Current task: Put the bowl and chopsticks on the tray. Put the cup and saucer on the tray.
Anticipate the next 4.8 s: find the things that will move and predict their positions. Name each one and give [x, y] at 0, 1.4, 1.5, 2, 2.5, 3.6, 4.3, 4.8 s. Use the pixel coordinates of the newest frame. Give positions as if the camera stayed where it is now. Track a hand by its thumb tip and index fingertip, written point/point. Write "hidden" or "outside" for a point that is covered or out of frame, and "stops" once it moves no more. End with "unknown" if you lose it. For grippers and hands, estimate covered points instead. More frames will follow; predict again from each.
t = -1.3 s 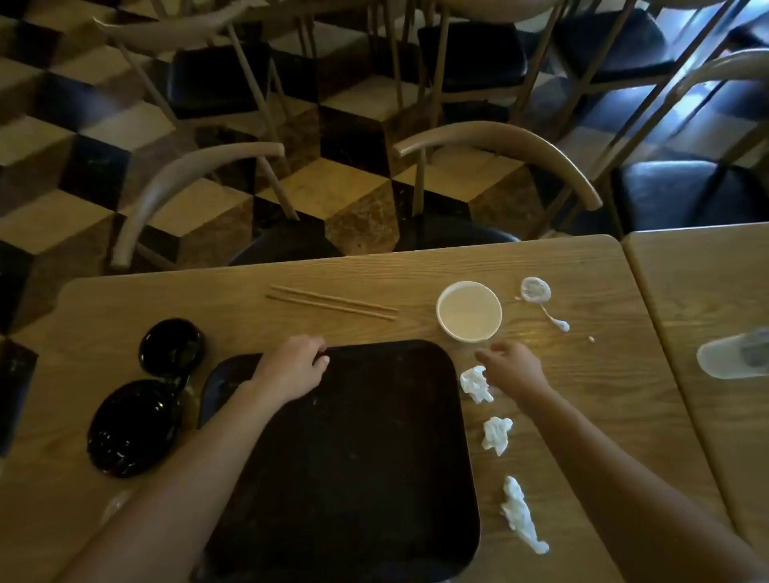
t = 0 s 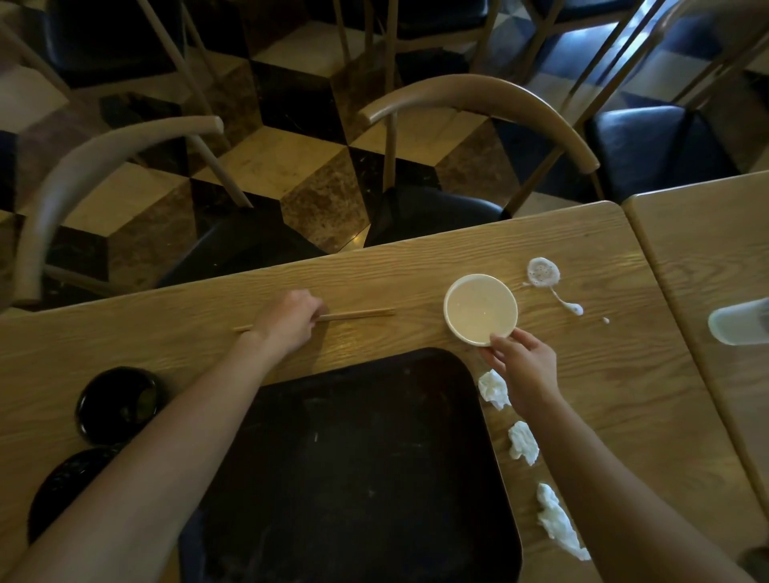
white bowl: [481, 310] [433, 356] [433, 363] [433, 375] [428, 376] stops
pair of wooden chopsticks: [320, 319] [313, 400] [311, 395] [317, 393] [320, 389] [317, 391] [327, 387] [327, 387]
black saucer: [70, 493] [70, 493] [70, 493] [70, 493] [70, 493] [70, 493] [70, 493] [116, 494]
left hand: [319, 315]/[324, 312] [303, 412]/[320, 391] [298, 410]/[316, 387] [299, 416]/[314, 394] [304, 418]/[318, 400] [293, 412]/[295, 383] [39, 543]/[29, 514] [52, 561]/[45, 540]
right hand: [490, 339]/[500, 330] [448, 394]/[455, 371] [449, 401]/[455, 378] [451, 414]/[453, 391] [443, 412]/[448, 393] [445, 399]/[450, 376] [189, 469]/[203, 445] [114, 469]/[129, 461]

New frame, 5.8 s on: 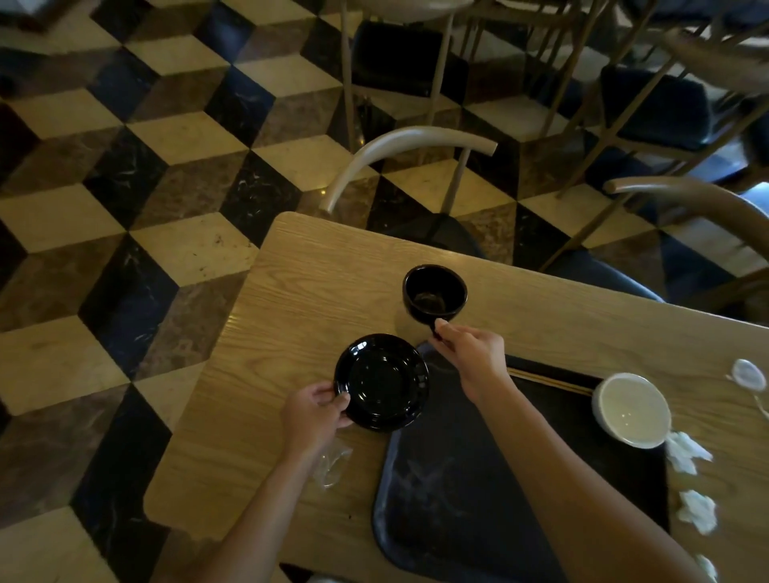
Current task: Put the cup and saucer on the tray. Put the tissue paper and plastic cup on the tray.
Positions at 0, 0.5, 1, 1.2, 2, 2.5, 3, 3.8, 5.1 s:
black cup: [434, 295] [500, 324] [497, 373] [482, 384] [457, 389] [449, 383] stops
black saucer: [382, 382] [440, 408] [441, 405] [439, 406] [441, 391] stops
clear plastic cup: [330, 463] [330, 463] [330, 463] [330, 463] [330, 463] [330, 463] [330, 463] [330, 463] [390, 498]
long crumpled white tissue: [706, 567] [706, 567] [706, 567] [706, 567] [706, 567] [706, 567] [706, 567] [706, 567] outside
left hand: [348, 398]/[340, 386] [410, 423]/[404, 415] [421, 444]/[416, 434] [421, 442]/[420, 443] [412, 419]/[411, 416] [410, 416]/[412, 413] [410, 415]/[410, 411] [414, 425]/[412, 420] [386, 507]/[380, 490]
right hand: [438, 325]/[435, 330] [509, 360]/[504, 364] [507, 416]/[498, 416] [492, 430]/[483, 429] [452, 432]/[449, 430] [438, 425]/[435, 424] [437, 424]/[434, 424] [439, 423]/[441, 428] outside/[701, 580]

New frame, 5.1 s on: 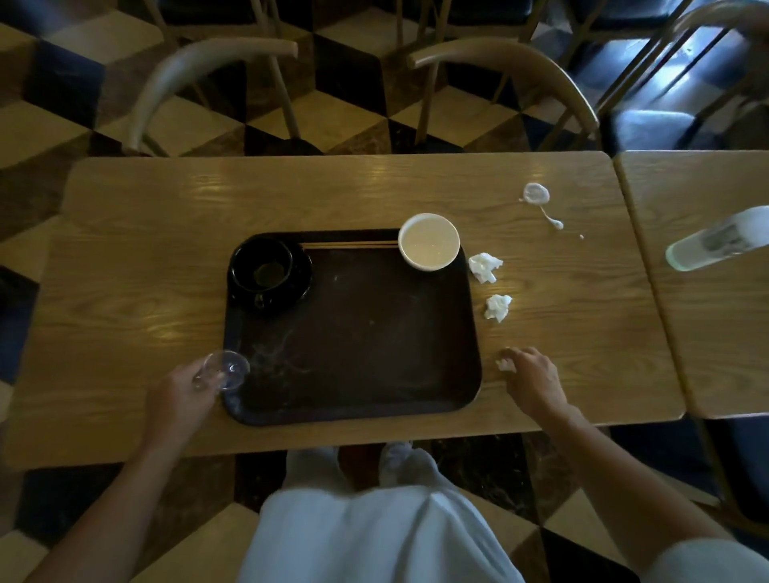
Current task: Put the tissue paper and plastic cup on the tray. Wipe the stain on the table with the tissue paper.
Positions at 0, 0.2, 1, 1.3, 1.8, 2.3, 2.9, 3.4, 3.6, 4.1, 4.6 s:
clear plastic cup: [223, 371] [273, 360] [328, 332] [323, 327] [298, 335] [267, 359] [268, 365] [265, 366] [265, 366] [265, 366] hidden
crumpled white tissue: [484, 267] [484, 267] [480, 266] [475, 273] [476, 289] [421, 347] [430, 338] [437, 324] [460, 313] [574, 260] [602, 233]
crumpled white tissue: [497, 308] [499, 307] hidden hidden hidden hidden [428, 344] [429, 345] [429, 345] [429, 345] hidden
long crumpled white tissue: [506, 364] hidden hidden hidden hidden hidden [426, 349] [426, 350] [426, 350] [426, 350] hidden
left hand: [221, 379]/[216, 370] [272, 368]/[269, 359] [333, 337]/[326, 322] [328, 332]/[320, 316] [299, 347]/[291, 315] [265, 372]/[253, 339] [275, 386]/[248, 330] [363, 345]/[359, 317] [386, 322]/[383, 298] [500, 247]/[498, 233] [504, 189]/[501, 171]
right hand: [510, 373]/[500, 354] [511, 320]/[509, 305] [494, 265]/[490, 241] [478, 280]/[472, 261] [478, 296]/[473, 280] [425, 364]/[414, 331] [417, 357]/[435, 318] [452, 320]/[452, 319] [478, 311]/[470, 310] [593, 255]/[573, 253] [617, 230]/[616, 226]

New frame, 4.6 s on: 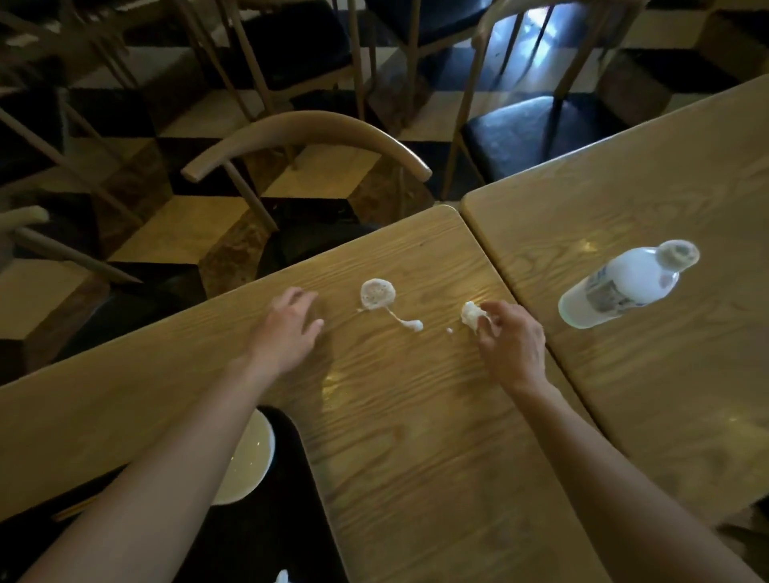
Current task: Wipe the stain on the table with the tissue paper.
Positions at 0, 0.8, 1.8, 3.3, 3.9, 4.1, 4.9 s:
crumpled white tissue: [473, 315] [382, 333] [397, 266] [350, 302] [366, 242] [348, 280] [363, 352]
left hand: [323, 318]/[316, 291] [320, 294]/[321, 263] [322, 300]/[326, 270] [320, 295]/[322, 264] [319, 295]/[319, 264] stops
right hand: [484, 317]/[484, 307] [389, 341]/[382, 334] [404, 268]/[398, 262] [361, 295]/[350, 298] [374, 233]/[365, 231] [353, 273]/[344, 274] [377, 347]/[362, 352]

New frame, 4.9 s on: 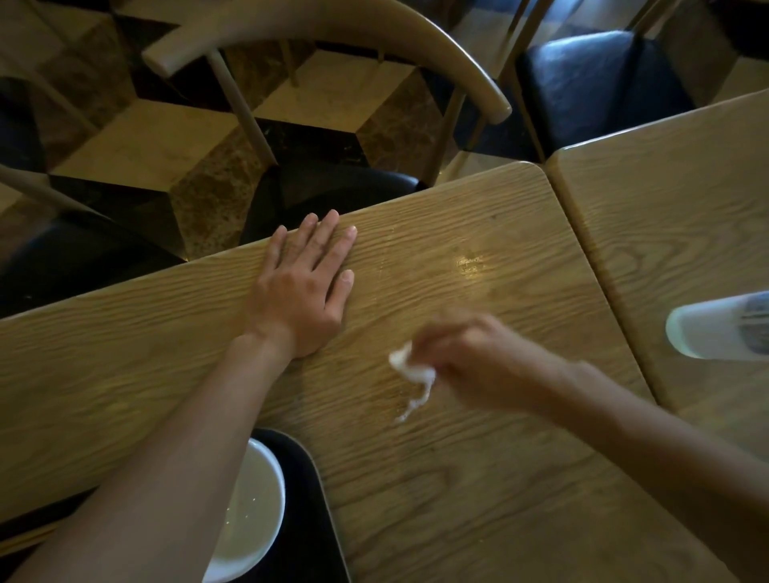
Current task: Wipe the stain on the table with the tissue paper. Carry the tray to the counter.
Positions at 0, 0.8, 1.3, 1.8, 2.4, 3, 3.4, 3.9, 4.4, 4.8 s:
white bowl: [245, 511] [245, 511] [245, 511] [245, 511] [245, 511] [245, 511] [245, 511] [245, 511] [245, 511] [251, 452]
pair of wooden chopsticks: [26, 540] [26, 540] [26, 540] [26, 540] [26, 540] [26, 540] [26, 540] [26, 540] [26, 540] [52, 551]
crumpled white tissue: [411, 364] [440, 248] [375, 391] [418, 306] [457, 266] [375, 541] outside outside outside outside
dark rectangular tray: [300, 535] [300, 535] [300, 535] [300, 535] [300, 535] [300, 535] [300, 535] [300, 535] [300, 535] outside
left hand: [346, 272]/[346, 227] [347, 272]/[346, 225] [337, 269]/[335, 223] [346, 272]/[334, 221] [337, 346]/[325, 292] outside/[237, 530] outside outside outside outside
right hand: [431, 360]/[410, 364] [455, 256]/[449, 242] [401, 375]/[375, 386] [438, 316]/[422, 312] [477, 275]/[463, 268] [395, 569]/[367, 565] outside outside outside/[351, 582] outside/[345, 577]

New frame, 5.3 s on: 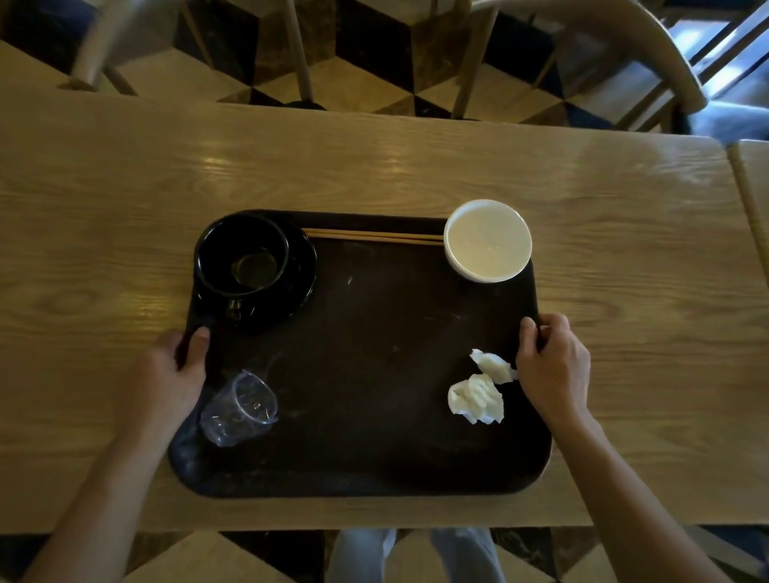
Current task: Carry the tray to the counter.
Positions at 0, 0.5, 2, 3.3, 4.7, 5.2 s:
white bowl: [488, 242] [487, 231] [173, 281] hidden hidden hidden
pair of wooden chopsticks: [367, 236] [366, 236] outside hidden hidden hidden
black cup: [243, 257] [239, 259] outside hidden hidden hidden
black saucer: [258, 273] [257, 277] outside hidden hidden hidden
clear plastic cup: [239, 409] [244, 414] outside hidden hidden hidden
crumpled white tissue: [494, 365] [501, 356] [452, 422] hidden hidden hidden
crumpled white tissue: [477, 397] [486, 389] [473, 468] hidden hidden hidden
long crumpled white tissue: [473, 403] [483, 395] [478, 481] hidden hidden hidden
dark rectangular tray: [364, 351] [369, 349] outside hidden hidden hidden
left hand: [204, 330]/[203, 359] [199, 338]/[202, 364] outside unknown
right hand: [530, 321]/[533, 326] [531, 307]/[535, 317] [403, 286]/[407, 276] unknown

